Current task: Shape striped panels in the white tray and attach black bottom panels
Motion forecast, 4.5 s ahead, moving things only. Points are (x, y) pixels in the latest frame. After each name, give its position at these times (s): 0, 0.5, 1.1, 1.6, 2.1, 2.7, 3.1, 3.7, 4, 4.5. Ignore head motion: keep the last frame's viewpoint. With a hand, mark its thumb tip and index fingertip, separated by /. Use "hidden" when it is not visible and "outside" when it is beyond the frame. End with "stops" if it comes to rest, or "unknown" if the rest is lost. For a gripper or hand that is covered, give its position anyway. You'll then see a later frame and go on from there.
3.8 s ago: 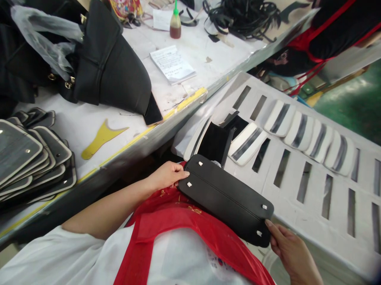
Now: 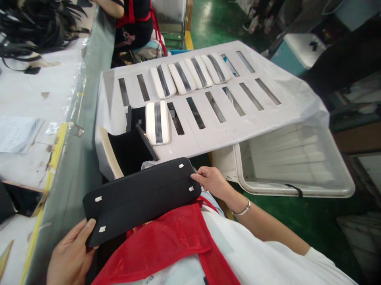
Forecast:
right hand: (191, 175)/(198, 181) (189, 178)/(197, 184) (181, 180)/(193, 185) (181, 180)/(192, 186) (181, 180)/(193, 184) (184, 180)/(195, 183) (181, 180)/(193, 185) (181, 177)/(194, 184) (178, 177)/(192, 183) (189, 177)/(195, 183)

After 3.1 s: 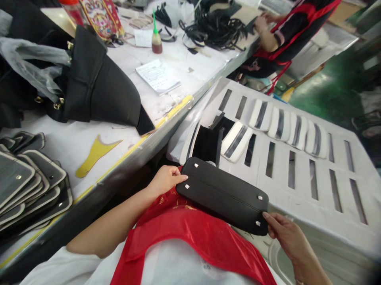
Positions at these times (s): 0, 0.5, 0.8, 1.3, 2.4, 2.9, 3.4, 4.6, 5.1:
black bag bottom panel with four metal studs: (223, 196) (223, 192) (224, 192) (227, 196) (240, 204) (242, 200) (240, 200) (239, 202) (237, 200)
left hand: (188, 176)/(178, 181) (188, 172)/(179, 181) (189, 172)/(180, 180) (217, 179)/(214, 166) (272, 204)/(266, 194) (274, 198)/(265, 195) (270, 198)/(263, 194) (270, 233)/(272, 223) (275, 221)/(277, 215)
right hand: (262, 212)/(266, 224) (262, 209)/(267, 224) (263, 207)/(267, 222) (268, 215)/(268, 224) (271, 227)/(270, 239) (270, 224)/(270, 236) (269, 225)/(270, 237) (274, 235)/(270, 246) (268, 234)/(267, 244)

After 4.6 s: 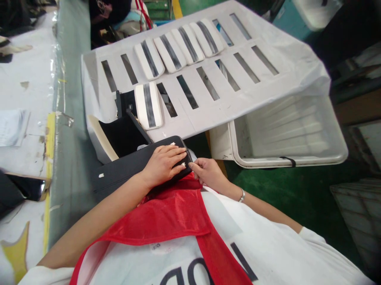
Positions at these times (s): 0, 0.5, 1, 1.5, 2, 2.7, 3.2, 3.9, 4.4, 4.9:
left hand: (185, 166)/(187, 155) (180, 155)/(183, 147) (174, 139)/(175, 137) (175, 140)/(175, 137) (176, 140)/(175, 139) (175, 138)/(174, 138) (183, 169)/(188, 160) (187, 175)/(190, 164) (189, 175)/(187, 159) (78, 192)/(86, 195)
right hand: (190, 164)/(194, 173) (191, 165)/(195, 173) (191, 165)/(197, 172) (189, 165)/(197, 173) (186, 164)/(198, 172) (188, 165)/(196, 176) (193, 163)/(197, 172) (190, 164)/(196, 170) (184, 151)/(190, 156) (171, 148)/(181, 145)

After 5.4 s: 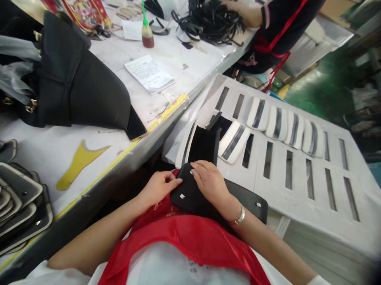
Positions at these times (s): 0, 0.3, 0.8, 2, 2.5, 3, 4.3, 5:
black bag bottom panel with four metal studs: (218, 198) (214, 195) (213, 196) (217, 197) (219, 195) (218, 200) (221, 205) (222, 208)
left hand: (182, 179)/(173, 187) (181, 180)/(172, 187) (179, 185)/(167, 196) (182, 179)/(172, 183) (195, 177)/(196, 164) (202, 175)/(200, 168) (218, 196)/(218, 177) (191, 212)/(201, 189)
right hand: (193, 171)/(189, 165) (192, 173)/(187, 166) (188, 174)/(184, 163) (186, 180)/(184, 164) (206, 195)/(217, 173) (213, 186)/(217, 177) (218, 201)/(227, 185) (207, 227)/(217, 198)

